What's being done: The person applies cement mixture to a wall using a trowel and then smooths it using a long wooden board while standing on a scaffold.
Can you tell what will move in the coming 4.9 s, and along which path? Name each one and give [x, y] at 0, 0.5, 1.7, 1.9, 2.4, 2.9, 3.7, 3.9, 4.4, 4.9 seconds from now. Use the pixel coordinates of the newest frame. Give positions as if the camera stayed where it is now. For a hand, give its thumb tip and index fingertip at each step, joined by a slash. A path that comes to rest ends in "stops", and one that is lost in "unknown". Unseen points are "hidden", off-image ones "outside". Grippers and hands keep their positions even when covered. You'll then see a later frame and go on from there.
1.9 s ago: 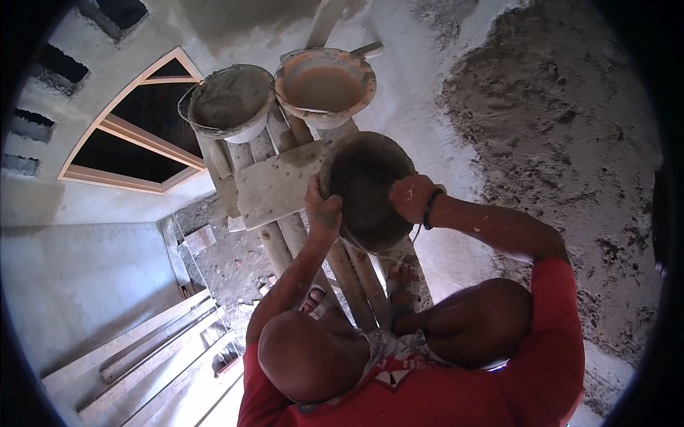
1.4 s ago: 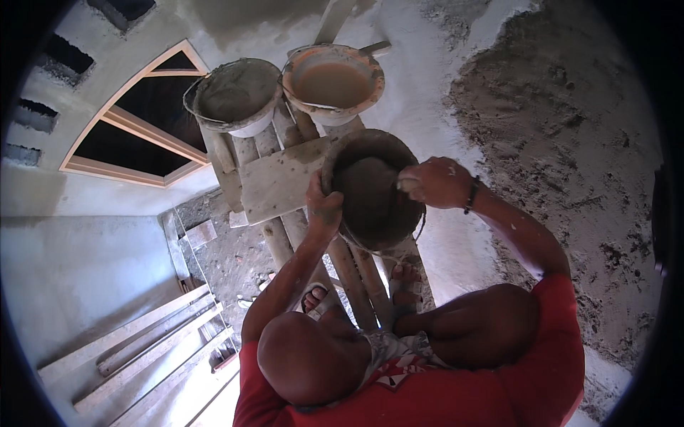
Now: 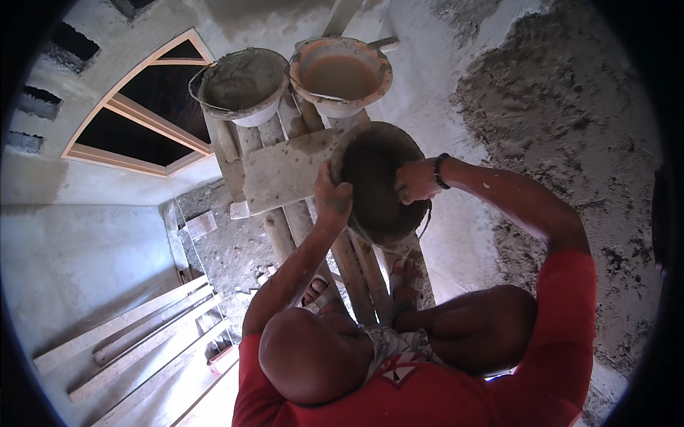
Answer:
cement-coated bucket with wire handle: [379, 184] [378, 180] [397, 181] [385, 181] [370, 190] [367, 183] [395, 182] [392, 182] [381, 183] [378, 180]
trowel with wooden handle: [389, 188] [395, 181] [400, 200] [398, 192] [419, 165] [525, 105] [400, 206] [396, 194] [429, 147] [494, 80]
left hand: [343, 184]/[337, 161] [342, 184]/[337, 159] [364, 176]/[359, 149] [348, 181]/[345, 156] [327, 191]/[325, 165] [325, 191]/[321, 166] [362, 181]/[355, 156] [357, 181]/[350, 155] [342, 183]/[340, 156] [339, 183]/[336, 158]
right hand: [407, 199]/[409, 196] [418, 195]/[415, 192] [418, 215]/[418, 198] [421, 208]/[423, 191] [458, 194]/[460, 168] [520, 130]/[518, 123] [419, 218]/[414, 201] [424, 214]/[421, 194] [472, 174]/[467, 143] [511, 103]/[516, 96]

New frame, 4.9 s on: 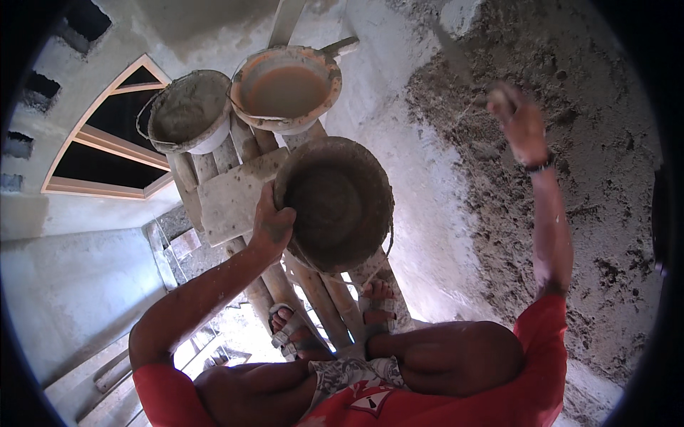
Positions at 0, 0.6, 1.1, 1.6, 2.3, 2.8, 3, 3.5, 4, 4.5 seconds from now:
cement-coated bucket with wire handle: [333, 204] [356, 209] [346, 205] [345, 204] [361, 209] [355, 208] [349, 206] [347, 203] [353, 205] [365, 214]
trowel with wooden handle: [466, 75] [369, 226] [372, 208] [468, 158] [386, 209] [370, 213] [379, 199] [431, 107] [411, 180] [374, 230]
left hand: [290, 212]/[287, 183] [323, 211]/[315, 179] [305, 205]/[302, 176] [301, 210]/[300, 177] [330, 210]/[322, 177] [317, 208]/[312, 174] [307, 209]/[304, 173] [304, 209]/[302, 173] [314, 207]/[309, 175] [334, 210]/[331, 174]
right hand: [487, 100]/[493, 92] [395, 236]/[385, 223] [410, 232]/[408, 208] [491, 185]/[492, 179] [407, 223]/[403, 213] [402, 231]/[396, 210] [421, 227]/[414, 198] [470, 132]/[469, 127] [456, 192]/[449, 175] [395, 242]/[383, 228]

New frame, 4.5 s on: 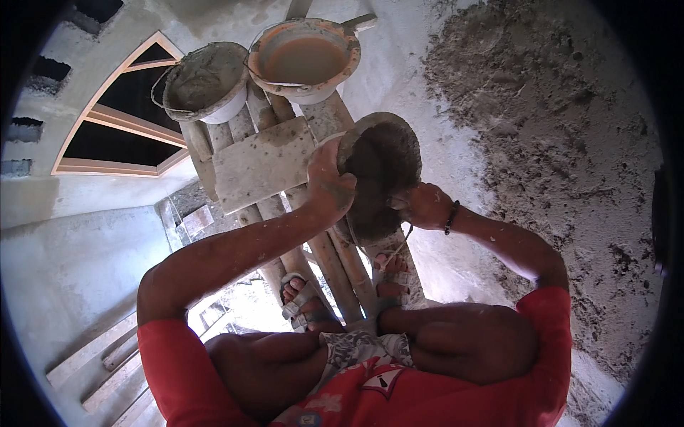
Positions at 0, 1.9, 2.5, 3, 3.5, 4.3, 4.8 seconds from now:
cement-coated bucket with wire handle: [376, 178] [375, 173] [361, 171] [354, 171] [367, 174] [367, 175] [356, 175]
trowel with wooden handle: [385, 199] [388, 184] [386, 171] [489, 88] [401, 162] [378, 184] [420, 189]
left hand: [345, 174]/[343, 139] [341, 173]/[334, 137] [320, 172]/[315, 141] [312, 176]/[310, 146] [332, 175]/[328, 143] [326, 176]/[319, 145] [313, 180]/[314, 145]
right hand: [406, 211]/[394, 197] [412, 194]/[402, 181] [421, 195]/[415, 172] [531, 124]/[525, 111] [442, 186]/[434, 167] [409, 205]/[402, 183] [466, 222]/[466, 195]

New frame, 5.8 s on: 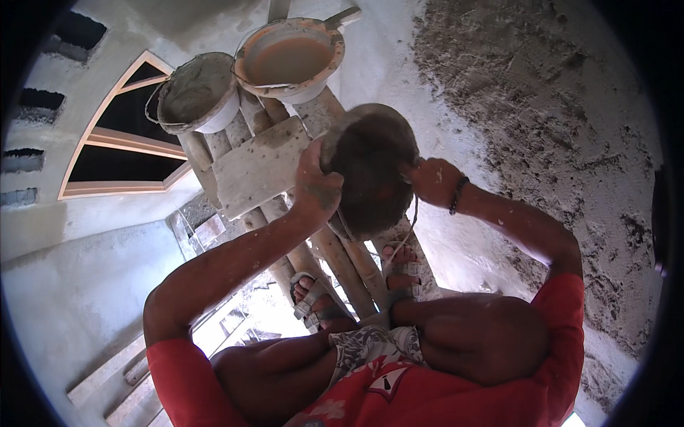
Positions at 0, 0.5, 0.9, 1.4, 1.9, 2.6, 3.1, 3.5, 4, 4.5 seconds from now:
cement-coated bucket with wire handle: [369, 172] [367, 170] [360, 168] [366, 166] [370, 170] [381, 151] [387, 137] [365, 127] [360, 131] [390, 134]
trowel with wooden handle: [393, 169] [374, 179] [429, 134] [602, 70] [419, 137] [410, 140] [393, 151] [433, 90] hidden [455, 99]
left hand: [334, 176]/[328, 142] [329, 172]/[324, 138] [317, 173]/[316, 139] [324, 171]/[323, 137] [333, 161]/[328, 126] [358, 140]/[363, 105] [344, 131]/[343, 85] [314, 127]/[313, 80] [316, 133]/[317, 86] [350, 122]/[349, 80]
right hand: [415, 181]/[411, 173] [409, 199]/[399, 176] [482, 176]/[480, 142] unknown

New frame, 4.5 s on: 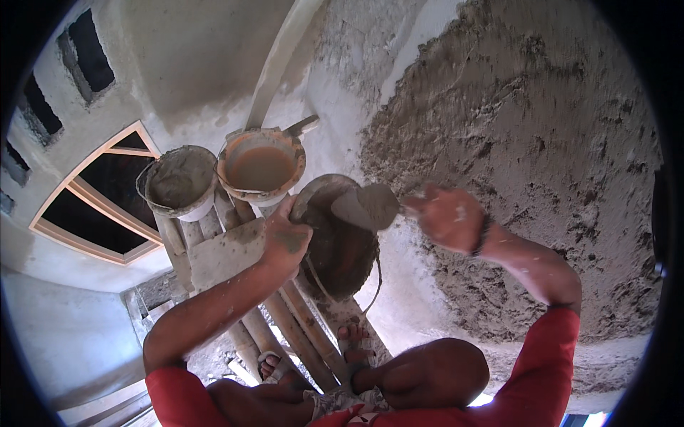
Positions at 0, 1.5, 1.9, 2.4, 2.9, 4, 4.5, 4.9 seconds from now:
cement-coated bucket with wire handle: [335, 237] [314, 205] [331, 217] [340, 220] [327, 198] [313, 206] [318, 201] [319, 200]
trowel with wooden handle: [381, 207] [517, 31] [411, 179] [356, 229] [333, 212] outside [344, 156] [344, 175]
left hand: [307, 229]/[306, 197] [259, 217]/[260, 166] [291, 221]/[290, 173] [317, 223]/[317, 175] [281, 219]/[278, 162] [264, 218]/[262, 175] [269, 211]/[268, 160] [275, 213]/[276, 155]
right hand: [417, 220]/[413, 205] [544, 44]/[539, 41] [466, 180]/[447, 166] [382, 236]/[372, 228] [378, 233]/[367, 206] [580, 23]/[574, 19] [391, 175]/[379, 160] [390, 194]/[383, 173]

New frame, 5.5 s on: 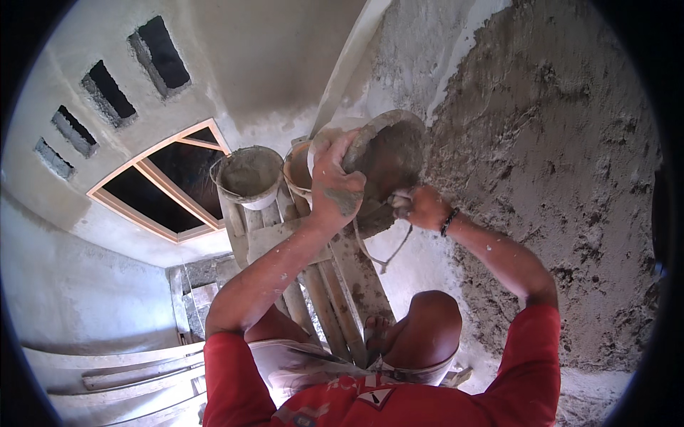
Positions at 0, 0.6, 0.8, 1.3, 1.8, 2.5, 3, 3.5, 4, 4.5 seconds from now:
cement-coated bucket with wire handle: [370, 171] [372, 158] [361, 166] [365, 177] [369, 178] [377, 189] [371, 188] [367, 187] [359, 175] [370, 164]
trowel with wooden handle: [383, 207] [444, 125] [488, 71] [560, 23] [409, 161] [391, 154] [386, 161] [388, 189] [380, 175] [390, 160]
left hand: [354, 173]/[356, 134] [326, 172]/[323, 139] [317, 178]/[315, 146] [331, 183]/[329, 147] [334, 180]/[334, 144] [337, 186]/[342, 147] [338, 188]/[343, 149] [348, 189]/[344, 157] [344, 184]/[343, 150] [350, 181]/[346, 144]
right hand: [398, 212]/[396, 201] [495, 161]/[492, 123] [564, 102]/[549, 82] [590, 39]/[586, 33] [449, 173]/[442, 158] [420, 189]/[406, 168] [416, 188]/[404, 167] [409, 215]/[404, 201] [391, 194]/[398, 179] [409, 177]/[410, 172]

